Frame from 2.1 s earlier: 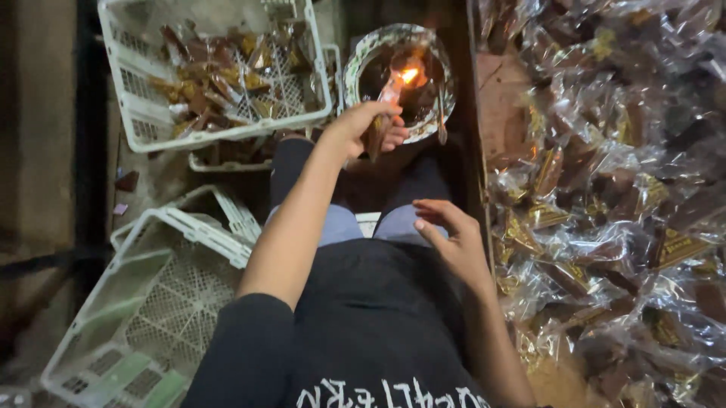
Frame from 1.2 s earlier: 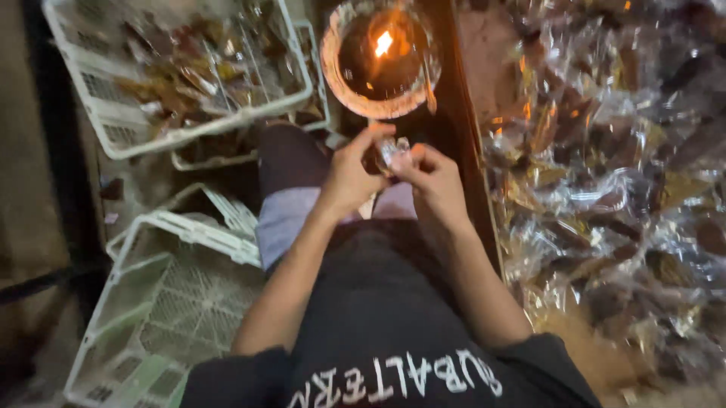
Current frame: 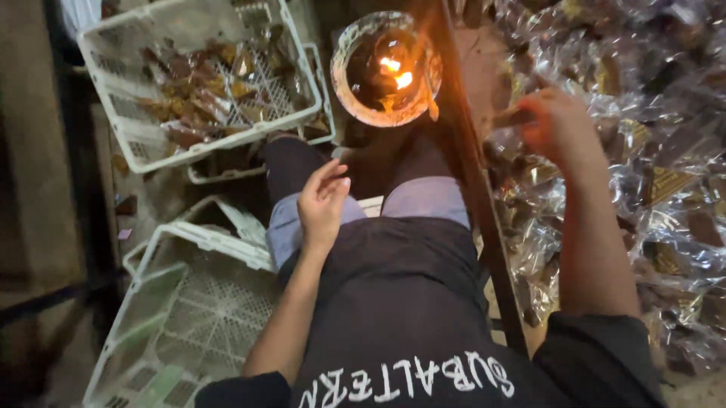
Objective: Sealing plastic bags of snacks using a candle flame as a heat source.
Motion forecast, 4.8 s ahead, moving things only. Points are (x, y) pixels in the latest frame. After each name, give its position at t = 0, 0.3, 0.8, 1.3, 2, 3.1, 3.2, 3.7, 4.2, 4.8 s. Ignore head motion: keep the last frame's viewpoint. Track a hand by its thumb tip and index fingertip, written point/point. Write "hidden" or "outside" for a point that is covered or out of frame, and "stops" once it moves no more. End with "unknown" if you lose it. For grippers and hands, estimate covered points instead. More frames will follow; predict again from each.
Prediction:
triangular brown snack in clear bag: (513, 118) (441, 192) (387, 199) (404, 194) (410, 210) (414, 223) (409, 216) (404, 198) (409, 185) (402, 164)
left hand: (347, 182)/(334, 161) (406, 197)/(403, 161) (401, 210)/(382, 169) (411, 202)/(396, 174) (419, 211)/(410, 195) (411, 216)/(409, 213) (401, 211)/(399, 208) (396, 205)/(392, 201) (392, 196)/(385, 194) (377, 163)/(374, 164)
right hand: (521, 129)/(514, 111) (458, 200)/(441, 183) (408, 205)/(413, 191) (426, 188)/(434, 166) (451, 165)/(465, 157) (447, 202)/(453, 207) (422, 229)/(431, 210) (427, 201)/(429, 191) (450, 176)/(441, 175) (423, 169)/(431, 168)

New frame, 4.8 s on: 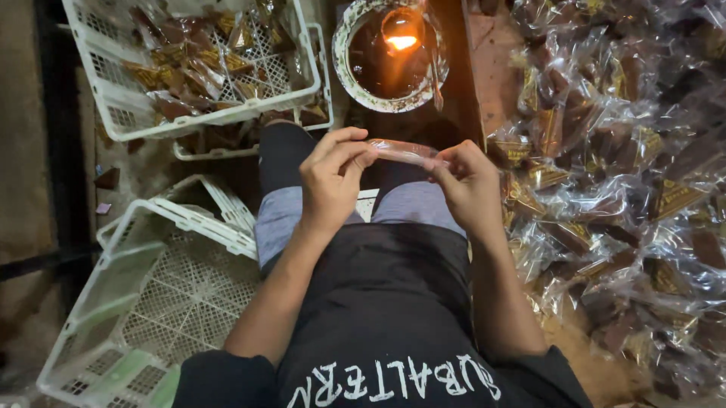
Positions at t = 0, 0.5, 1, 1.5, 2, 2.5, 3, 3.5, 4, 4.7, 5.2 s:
triangular brown snack in clear bag: (402, 153) (407, 163) (408, 163) (386, 94) (383, 83) (409, 153) (399, 171) (319, 134) (233, 92) stops
triangular brown snack in clear bag: (550, 131) (550, 131) (550, 131) (550, 131) (550, 131) (550, 131) (550, 131) (551, 127) (423, 172) (404, 202) (401, 190)
left hand: (376, 150)/(372, 150) (396, 162)/(412, 145) (422, 166)/(418, 170) (403, 70)/(397, 86) (395, 81)/(391, 94) (422, 171)/(417, 156) (404, 193)/(417, 148) (309, 144)/(260, 119) (420, 180)/(408, 133) (403, 164)/(419, 175) (403, 188)/(391, 141)
right hand: (424, 162)/(433, 161) (423, 164)/(434, 171) (397, 197)/(407, 133) (443, 170)/(448, 151) (415, 182)/(416, 172) (411, 143)/(413, 140) (405, 163)/(411, 163) (533, 134)/(558, 126) (461, 178)/(457, 156) (412, 192)/(415, 183) (460, 182)/(477, 131)

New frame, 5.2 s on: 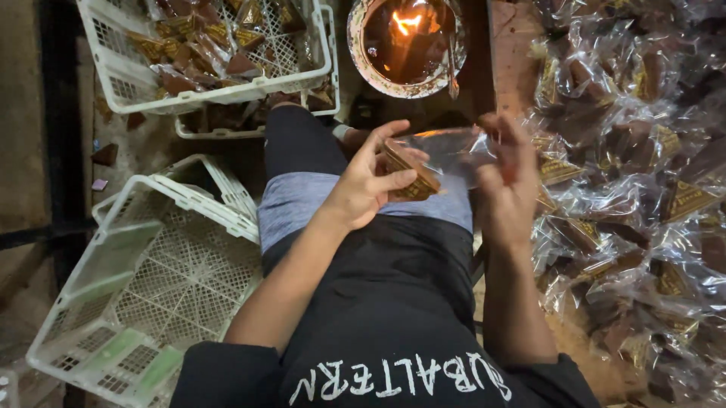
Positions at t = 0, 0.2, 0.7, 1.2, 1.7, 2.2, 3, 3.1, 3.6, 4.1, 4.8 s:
triangular brown snack in clear bag: (415, 172) (430, 184) (436, 187) (436, 182) (438, 161) (422, 158) (397, 140) (396, 138) (405, 93) (411, 64) (404, 79)
left hand: (415, 173)/(404, 125) (429, 181)/(428, 157) (443, 208)/(443, 181) (425, 168)/(428, 168) (416, 167)/(414, 156) (399, 146)/(394, 151) (367, 124)/(364, 127) (367, 123)/(365, 118) (417, 113)/(406, 118) (416, 49)/(420, 68) (417, 66)/(414, 79)
right hand: (475, 168)/(497, 115) (456, 154)/(457, 147) (444, 164)/(458, 151) (465, 170)/(473, 167) (469, 138)/(490, 116) (451, 147)/(461, 150) (430, 143)/(432, 153) (429, 142)/(436, 151) (488, 135)/(497, 123) (498, 151)/(502, 150) (467, 149)/(469, 146)

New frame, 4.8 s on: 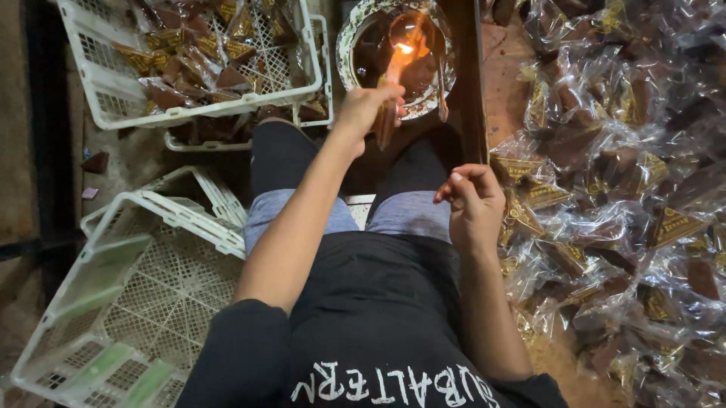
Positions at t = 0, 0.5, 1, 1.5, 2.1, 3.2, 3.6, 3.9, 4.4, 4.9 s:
triangular brown snack in clear bag: (388, 108) (406, 174) (354, 145) hidden hidden hidden hidden hidden hidden hidden
triangular brown snack in clear bag: (566, 145) (566, 145) (566, 145) (560, 141) (410, 181) (432, 219) (417, 191) (414, 199) (427, 200) (424, 196)
left hand: (403, 90)/(401, 102) (410, 197)/(412, 154) (384, 166)/(348, 124) (314, 155)/(286, 127) (413, 189)/(407, 151) (431, 206)/(424, 188) (403, 183)/(407, 172) (390, 176)/(412, 170) (401, 190)/(405, 177) (402, 183)/(421, 174)
right hand: (453, 174)/(455, 171) (420, 166)/(419, 168) (423, 167)/(436, 155) (550, 153)/(571, 134) (488, 177)/(475, 188) (506, 165)/(489, 171) (449, 190)/(472, 164) (460, 179)/(453, 182) (487, 159)/(488, 166) (431, 172)/(451, 172)

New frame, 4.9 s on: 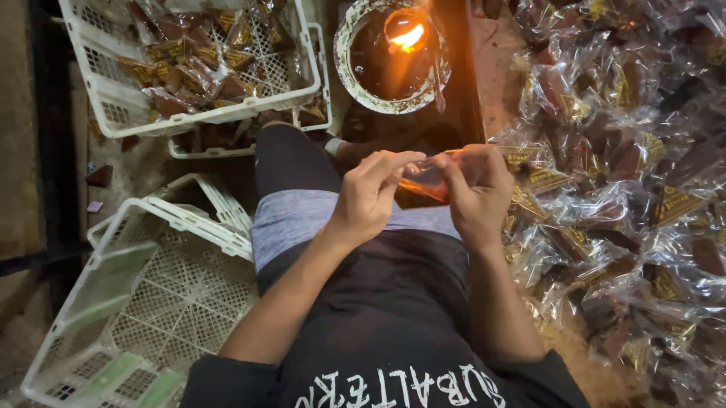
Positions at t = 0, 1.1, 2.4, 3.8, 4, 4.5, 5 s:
triangular brown snack in clear bag: (428, 180) (428, 175) (394, 159) (397, 166) (384, 156) (413, 172) (384, 83)
left hand: (406, 168)/(424, 157) (387, 174)/(397, 171) (371, 151)/(364, 155) (379, 167)/(398, 145) (393, 167)/(386, 144) (419, 198)/(413, 196) (402, 86)/(395, 95)
right hand: (433, 158)/(452, 157) (475, 152)/(488, 147) (428, 162)/(430, 144) (417, 180)/(429, 182) (451, 177)/(460, 184) (405, 222)/(416, 146) (455, 167)/(474, 131)

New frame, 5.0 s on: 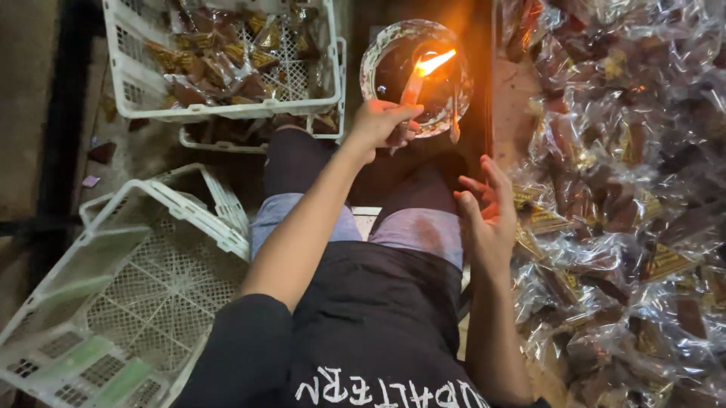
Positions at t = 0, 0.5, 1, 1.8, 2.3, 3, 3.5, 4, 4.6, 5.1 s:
triangular brown snack in clear bag: (406, 104) (408, 103) (429, 176) (423, 199) (265, 88) hidden hidden hidden hidden hidden
triangular brown snack in clear bag: hidden hidden hidden hidden hidden hidden hidden hidden (672, 233) (422, 239)
left hand: (422, 109)/(413, 117) (421, 108)/(413, 120) (435, 201)/(428, 186) (424, 230)/(435, 186) (315, 125)/(240, 99) (365, 194)/(366, 186) (376, 195)/(371, 199) (369, 191)/(370, 195) (317, 159)/(319, 157) (404, 225)/(397, 170)
right hand: (464, 194)/(486, 162) (462, 183)/(474, 162) (435, 168)/(439, 162) (426, 201)/(436, 201) (501, 194)/(511, 184) (600, 199)/(653, 196) (597, 193)/(622, 208) (602, 190)/(636, 213) (657, 208)/(679, 219) (435, 190)/(426, 200)

